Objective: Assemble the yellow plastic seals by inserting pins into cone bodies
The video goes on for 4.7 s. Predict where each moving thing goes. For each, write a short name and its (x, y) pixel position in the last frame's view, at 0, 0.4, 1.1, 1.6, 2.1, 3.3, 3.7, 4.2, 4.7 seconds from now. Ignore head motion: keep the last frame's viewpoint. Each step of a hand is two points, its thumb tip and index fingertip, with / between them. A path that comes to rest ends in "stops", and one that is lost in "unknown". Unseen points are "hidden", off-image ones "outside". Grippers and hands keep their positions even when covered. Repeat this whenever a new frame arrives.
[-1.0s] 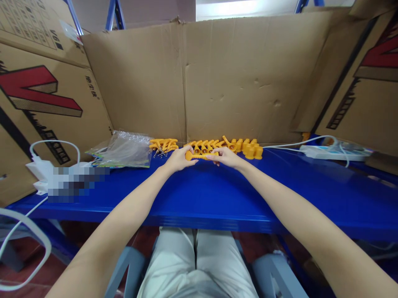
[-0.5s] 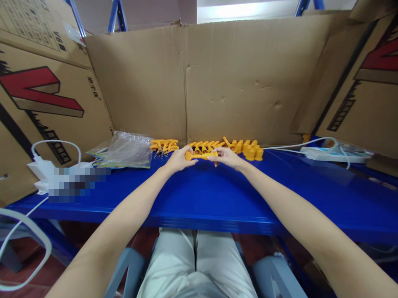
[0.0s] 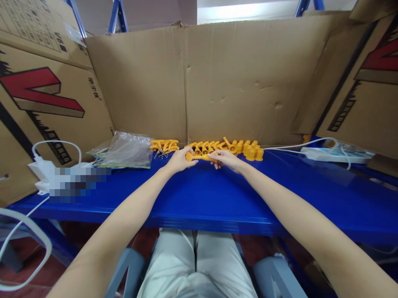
yellow T-handle corkscrew pin: (192, 156) (192, 156) (192, 156) (192, 156) (192, 156) (217, 135) (220, 138) (223, 142) hidden
yellow plastic cone body: (210, 157) (211, 155) (210, 156) (211, 157) (211, 157) (228, 138) (223, 146) (226, 148) (227, 149)
left hand: (197, 162)/(193, 156) (197, 161)/(192, 156) (196, 160)/(192, 154) (196, 160)/(192, 153) (196, 159)/(193, 154) (195, 161)/(194, 148) (194, 160)/(194, 151) (194, 161)/(195, 153) (194, 162)/(195, 161)
right hand: (205, 156)/(209, 159) (206, 160)/(210, 157) (206, 156)/(210, 159) (207, 156)/(209, 156) (206, 155)/(209, 156) (227, 135)/(229, 133) (221, 147)/(218, 141) (224, 151)/(221, 146) (245, 152)/(246, 150)

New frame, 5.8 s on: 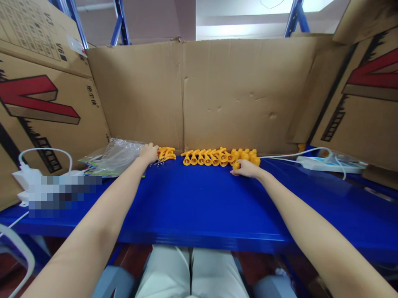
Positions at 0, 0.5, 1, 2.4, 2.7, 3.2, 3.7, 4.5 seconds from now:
yellow T-handle corkscrew pin: (154, 151) (155, 151) (157, 150) (182, 170) (183, 164) (189, 168) stops
yellow plastic cone body: (236, 166) (236, 166) (235, 165) (226, 166) (225, 166) (215, 168) (211, 168) (206, 166)
left hand: (157, 155)/(159, 150) (161, 158)/(161, 154) (157, 156)/(159, 151) (183, 166)/(181, 165) (183, 167)/(183, 167) (188, 170)/(188, 168) (191, 170)/(189, 166) (190, 171)/(188, 164)
right hand: (230, 173)/(236, 170) (230, 172)/(235, 170) (230, 172)/(234, 171) (222, 173)/(226, 170) (220, 172)/(225, 168) (214, 173)/(212, 166) (209, 173)/(206, 166) (209, 172)/(207, 163)

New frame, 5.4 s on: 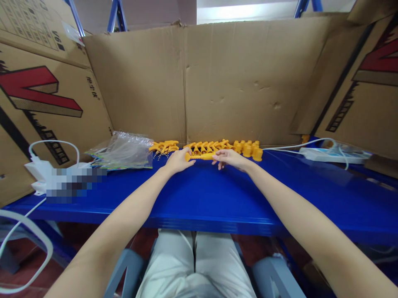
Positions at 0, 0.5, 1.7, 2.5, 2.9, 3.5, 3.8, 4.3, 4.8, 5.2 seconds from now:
right hand: (210, 157)/(212, 158) (211, 149)/(214, 159) (208, 161)/(209, 158) (207, 156)/(209, 159) (208, 158)/(211, 158) (208, 152)/(210, 159) (209, 150)/(210, 158) stops

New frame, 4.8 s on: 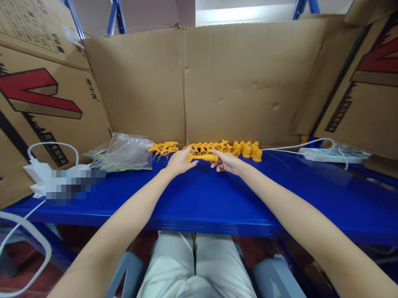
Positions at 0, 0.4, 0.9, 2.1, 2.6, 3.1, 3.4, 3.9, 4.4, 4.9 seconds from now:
yellow T-handle corkscrew pin: (192, 157) (192, 157) (192, 158) (214, 142) (217, 143) (217, 143) (217, 143) (217, 143) (217, 143) hidden
yellow plastic cone body: (211, 157) (211, 157) (211, 158) (219, 149) (221, 149) (221, 149) (221, 149) (221, 149) (221, 149) hidden
yellow T-handle corkscrew pin: hidden hidden hidden hidden hidden (161, 147) (162, 146) (162, 147) (164, 133) (177, 141)
yellow plastic cone body: (257, 155) (257, 155) (257, 155) (257, 155) (257, 155) (256, 152) (257, 153) (257, 153) (256, 153) (251, 145)
left hand: (197, 161)/(193, 154) (197, 162)/(193, 155) (196, 162)/(193, 154) (194, 165)/(195, 161) (194, 166)/(195, 163) (187, 158)/(188, 158) (165, 147)/(165, 145) (169, 149)/(163, 149) (167, 136)/(166, 137) (184, 141)/(181, 144)
right hand: (210, 150)/(209, 159) (210, 150)/(210, 159) (210, 150)/(209, 158) (216, 149)/(214, 144) (224, 142)/(227, 138) (249, 154)/(254, 152) (252, 157)/(255, 156) (251, 158)/(255, 157) (250, 158)/(256, 156) (249, 149)/(251, 145)

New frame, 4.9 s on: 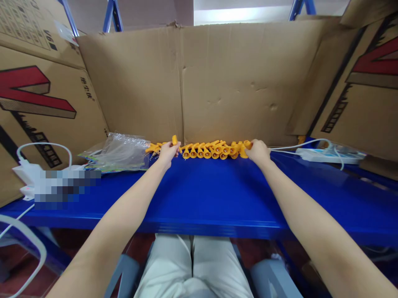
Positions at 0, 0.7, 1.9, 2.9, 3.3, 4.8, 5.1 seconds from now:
yellow T-handle corkscrew pin: (174, 142) (181, 146) (192, 158) (191, 158) (191, 158) (191, 156) (192, 151)
yellow plastic cone body: (248, 146) (210, 159) (211, 158) (208, 158) (208, 157) (207, 154) (204, 144)
left hand: (182, 141)/(179, 145) (186, 144)/(188, 144) (195, 164)/(193, 157) (194, 161)/(190, 156) (195, 161)/(190, 155) (195, 159)/(189, 154) (192, 156)/(185, 143)
right hand: (247, 150)/(249, 146) (209, 164)/(208, 159) (208, 162)/(206, 157) (210, 153)/(213, 159) (210, 160)/(212, 156) (209, 153)/(209, 153) (207, 142)/(208, 139)

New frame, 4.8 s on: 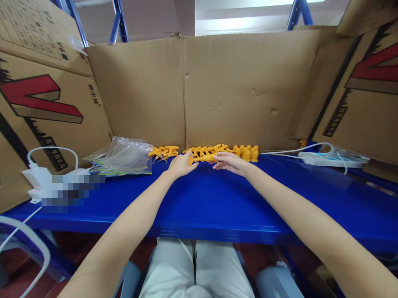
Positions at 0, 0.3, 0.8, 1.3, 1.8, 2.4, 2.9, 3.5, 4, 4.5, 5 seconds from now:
yellow T-handle corkscrew pin: (193, 160) (195, 155) (207, 146) (209, 147) (211, 147) (211, 147) (211, 147) (211, 147) (211, 147) hidden hidden
yellow plastic cone body: (210, 158) (207, 148) (213, 150) (214, 151) (214, 153) (214, 153) (214, 153) (214, 153) (214, 153) hidden hidden
yellow T-handle corkscrew pin: hidden hidden hidden hidden hidden (166, 151) (168, 150) (168, 150) (174, 146) (182, 139) (182, 148)
yellow plastic cone body: (254, 155) (254, 155) (254, 155) (254, 155) (255, 155) (256, 156) (258, 159) (257, 158) (256, 158) (248, 144) (213, 164)
left hand: (198, 163)/(192, 157) (195, 160)/(188, 147) (193, 164)/(191, 158) (194, 166)/(194, 161) (196, 167)/(194, 166) (195, 167)/(194, 167) (176, 155)/(178, 152) (173, 157)/(175, 152) unknown
right hand: (212, 156)/(211, 157) (209, 146)/(211, 143) (216, 153)/(209, 149) (216, 153)/(214, 147) (253, 153)/(255, 151) (251, 161)/(256, 161) (252, 163)/(257, 162) (251, 163)/(256, 160) (251, 163)/(254, 160) (246, 148)/(247, 144) (215, 168)/(211, 164)

